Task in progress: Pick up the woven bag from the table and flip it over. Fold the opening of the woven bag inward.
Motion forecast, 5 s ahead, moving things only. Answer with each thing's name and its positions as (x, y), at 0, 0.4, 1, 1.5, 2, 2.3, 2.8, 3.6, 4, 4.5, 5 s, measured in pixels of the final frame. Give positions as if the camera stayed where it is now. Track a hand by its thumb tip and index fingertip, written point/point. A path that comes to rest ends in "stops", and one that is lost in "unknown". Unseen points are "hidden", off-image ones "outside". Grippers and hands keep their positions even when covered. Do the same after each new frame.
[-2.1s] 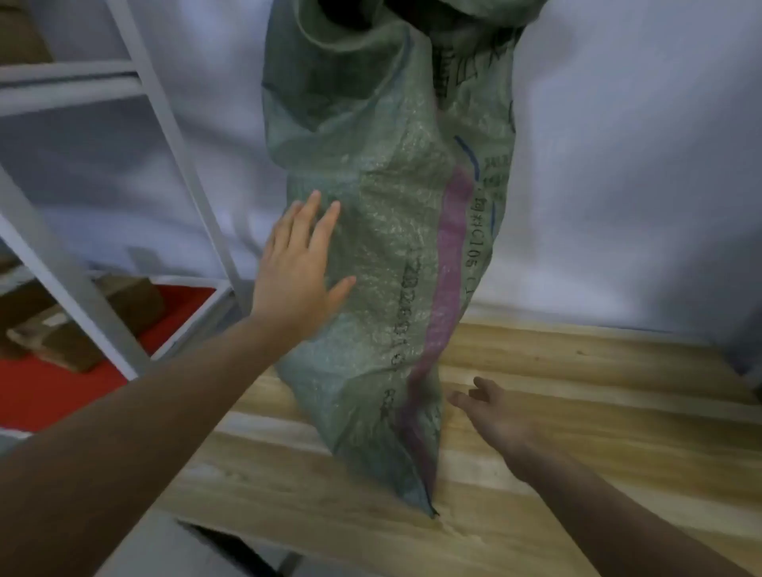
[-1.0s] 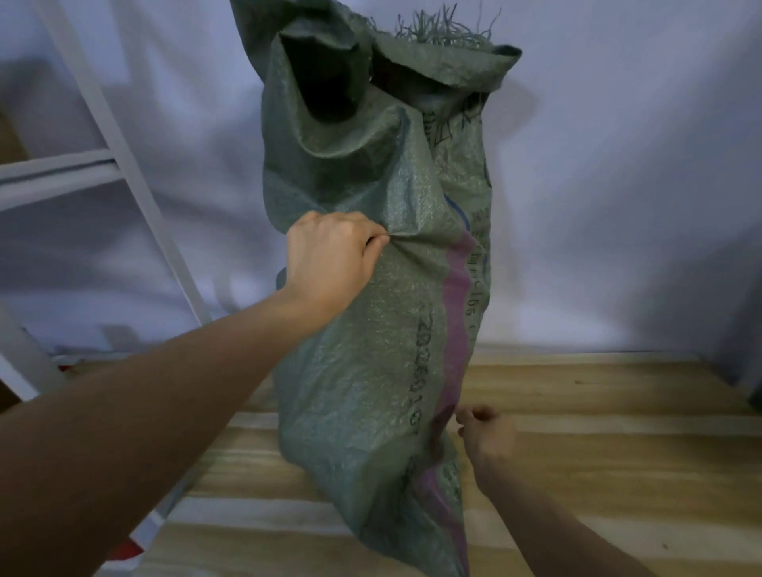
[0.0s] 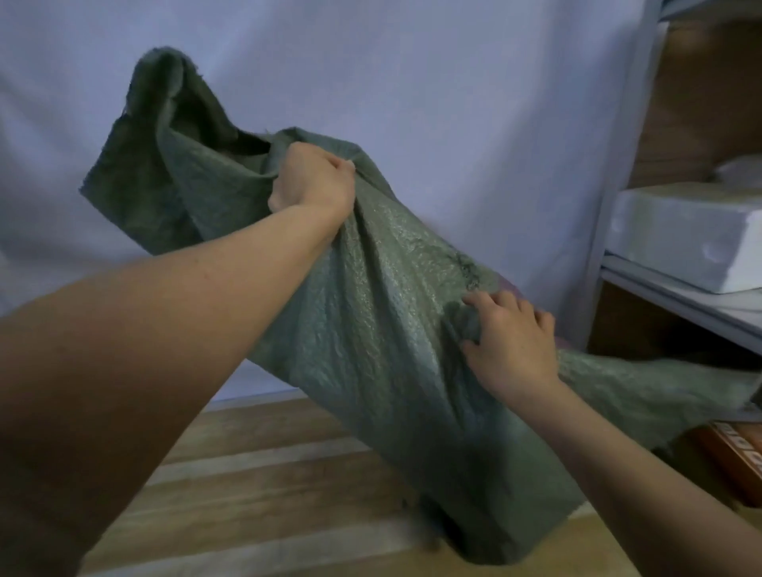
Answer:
green woven bag with purple stripe: (387, 321) (359, 414) (356, 432) (413, 448) (427, 426) (397, 402) (319, 370) (219, 363) (224, 352) (191, 340) (241, 331)
left hand: (347, 154)/(351, 175) (294, 337)/(288, 331) (456, 439)/(451, 370) (509, 409)/(506, 404) (440, 296)/(437, 299) (392, 270)/(391, 272) (306, 223)/(303, 227) (290, 233)/(292, 233) (248, 216)/(247, 219) (196, 214)/(196, 204) (231, 242)/(220, 246)
right hand: (470, 333)/(466, 289) (404, 413)/(398, 387) (461, 449)/(465, 401) (539, 459)/(570, 403) (532, 441)/(557, 408) (487, 408)/(505, 421) (454, 314)/(451, 328) (299, 252)/(309, 259) (372, 287)/(387, 288) (333, 208)/(319, 220) (368, 206)/(352, 211)

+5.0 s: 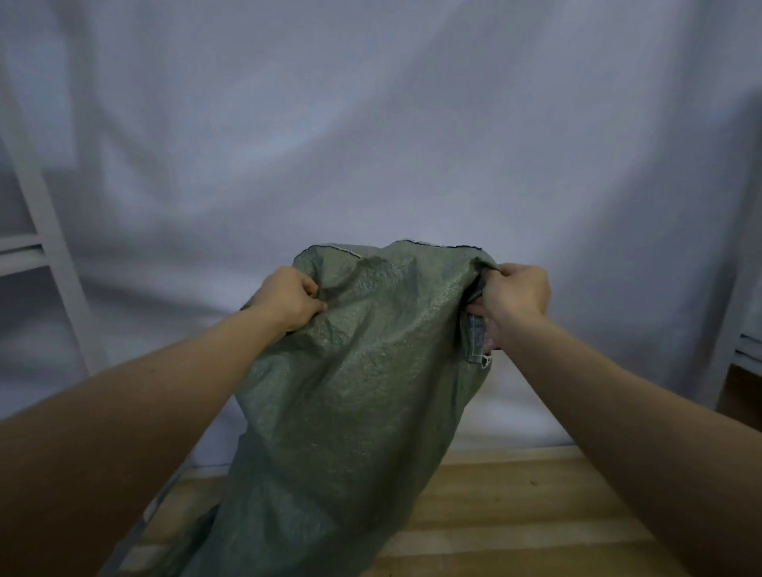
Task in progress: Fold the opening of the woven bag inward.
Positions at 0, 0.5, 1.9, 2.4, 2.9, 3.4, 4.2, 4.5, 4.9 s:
green woven bag with purple stripe: (345, 422) (478, 351) (388, 372) (388, 408) (396, 448) (394, 454) (399, 440) (409, 461) (420, 476)
left hand: (326, 306)/(317, 311) (393, 196)/(387, 195) (295, 243)/(294, 237) (317, 267)/(315, 257) (363, 357)/(331, 324) (362, 352)/(331, 321) (285, 284)/(281, 287) (279, 340)/(268, 349) (333, 437)/(303, 393)
right hand: (488, 277)/(474, 283) (536, 166)/(523, 181) (424, 209)/(413, 217) (438, 287)/(432, 291) (427, 337)/(420, 326) (408, 355)/(397, 327) (448, 328)/(452, 329) (440, 331)/(445, 327) (422, 318)/(426, 309)

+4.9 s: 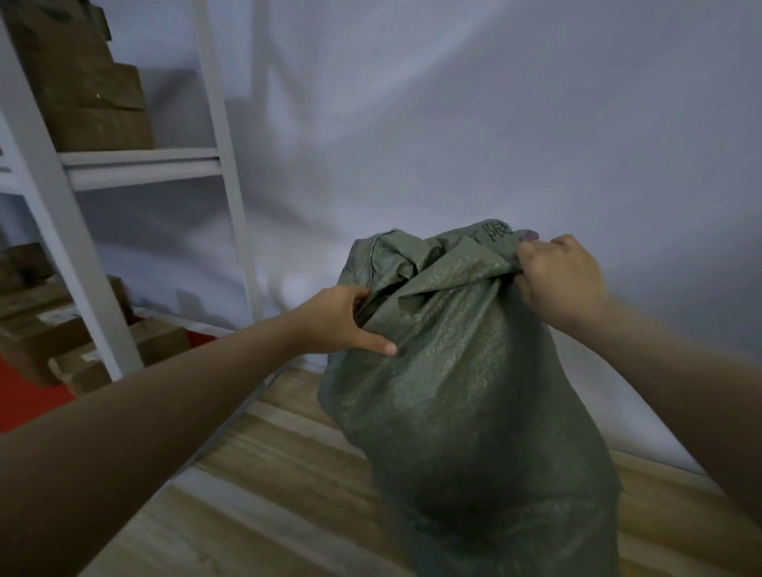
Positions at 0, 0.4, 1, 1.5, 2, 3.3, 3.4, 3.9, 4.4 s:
green woven bag with purple stripe: (476, 416) (487, 412) (494, 374) (484, 317) (503, 316) (486, 376) (489, 365) (522, 330) (508, 373)
left hand: (398, 351)/(384, 311) (395, 319)/(389, 318) (435, 251)/(432, 245) (447, 169)/(440, 166) (456, 160)/(451, 161) (411, 248)/(408, 248) (414, 233)/(410, 234) (448, 175)/(446, 176) (441, 237)/(445, 236)
right hand: (521, 266)/(529, 258) (538, 278)/(545, 274) (578, 253)/(576, 253) (625, 167)/(626, 162) (662, 146)/(673, 142) (564, 265)/(572, 258) (573, 240)/(578, 231) (645, 178)/(671, 171) (609, 277)/(613, 283)

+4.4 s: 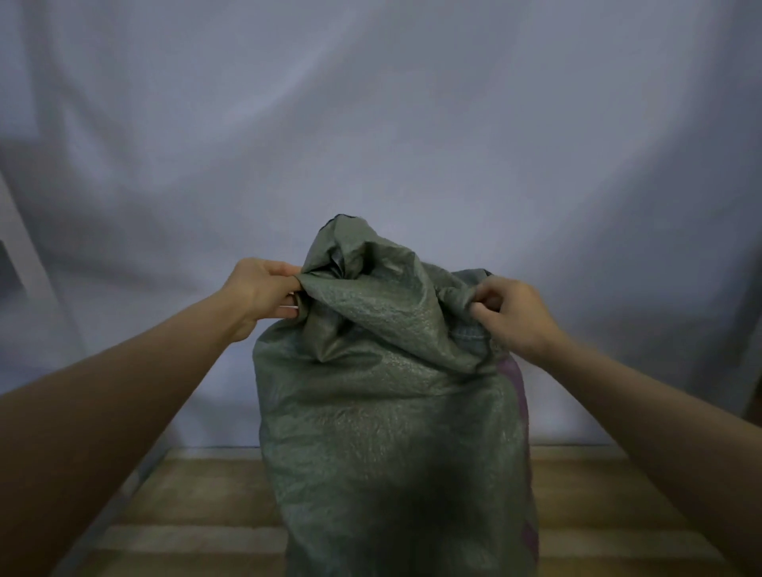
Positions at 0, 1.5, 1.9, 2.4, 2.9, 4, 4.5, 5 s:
green woven bag with purple stripe: (399, 422) (395, 441) (386, 415) (381, 347) (381, 353) (383, 440) (383, 443) (383, 434)
left hand: (305, 287)/(309, 285) (340, 332)/(334, 334) (319, 271)/(313, 273) (309, 210)/(299, 215) (295, 222)/(289, 224) (311, 338)/(280, 347) (301, 342)/(256, 362) (297, 355)/(275, 365)
right hand: (470, 303)/(475, 308) (432, 304)/(447, 310) (468, 256)/(479, 239) (470, 201)/(471, 215) (447, 204)/(450, 213) (431, 339)/(445, 335) (407, 337)/(428, 343) (410, 336)/(433, 339)

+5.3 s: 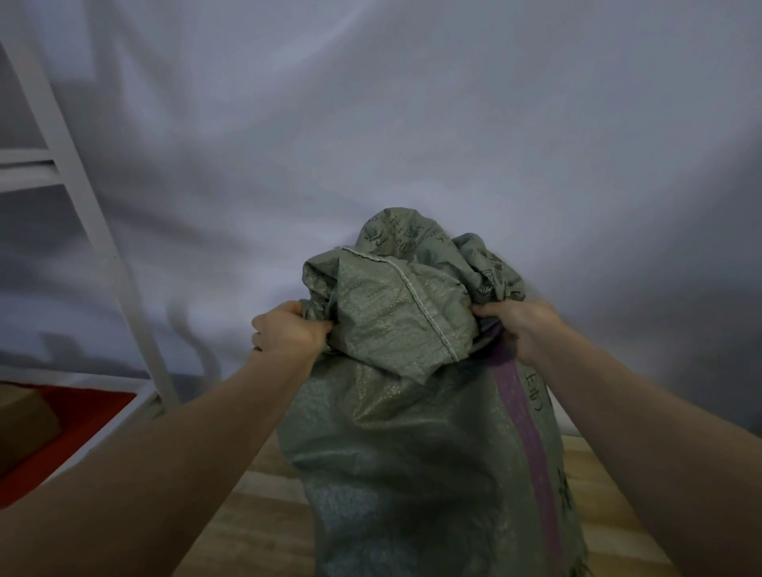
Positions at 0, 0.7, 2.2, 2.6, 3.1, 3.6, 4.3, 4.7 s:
green woven bag with purple stripe: (429, 410) (433, 367) (424, 368) (431, 317) (440, 313) (433, 281) (415, 341) (420, 364)
left hand: (336, 315)/(319, 317) (347, 232)/(333, 234) (335, 230)/(313, 226) (352, 184)/(328, 175) (345, 161)/(325, 152) (330, 137)/(308, 132) (327, 221)/(304, 218) (347, 237)/(316, 215)
right hand: (464, 308)/(485, 313) (536, 246)/(545, 226) (524, 254)/(529, 249) (554, 190)/(554, 192) (578, 151)/(581, 153) (585, 113)/(583, 110) (523, 201)/(547, 220) (529, 284)/(547, 299)

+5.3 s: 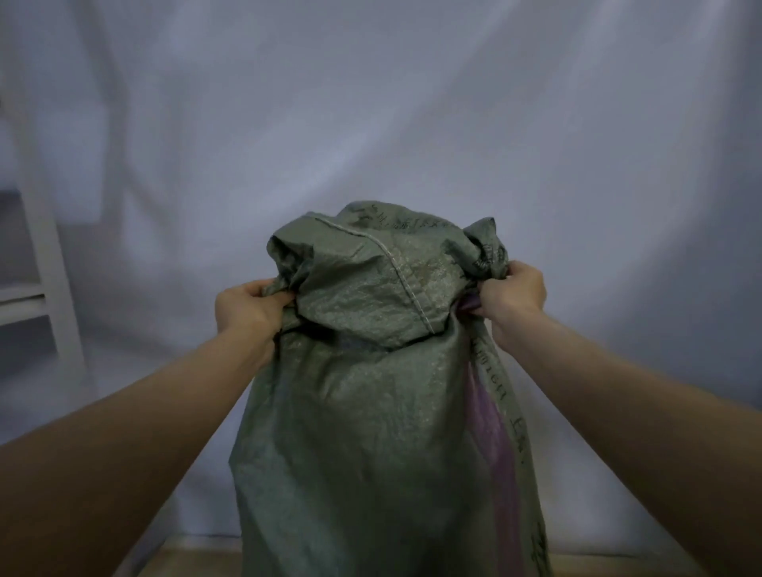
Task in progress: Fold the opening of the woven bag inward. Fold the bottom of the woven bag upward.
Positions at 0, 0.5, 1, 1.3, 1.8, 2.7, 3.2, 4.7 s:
green woven bag with purple stripe: (387, 410) (387, 424) (387, 424) (377, 435) (387, 445) (396, 413) (387, 391) (379, 481)
left hand: (298, 287)/(289, 284) (311, 310)/(301, 308) (294, 294)/(285, 288) (295, 318)/(288, 313) (294, 297)/(284, 294) (304, 279)/(296, 267) (289, 247)/(295, 237) (305, 433)/(278, 433)
right hand: (486, 295)/(479, 278) (489, 309)/(480, 297) (491, 275)/(481, 271) (485, 291)/(472, 288) (494, 283)/(478, 283) (511, 260)/(487, 259) (519, 249)/(495, 249) (483, 398)/(484, 388)

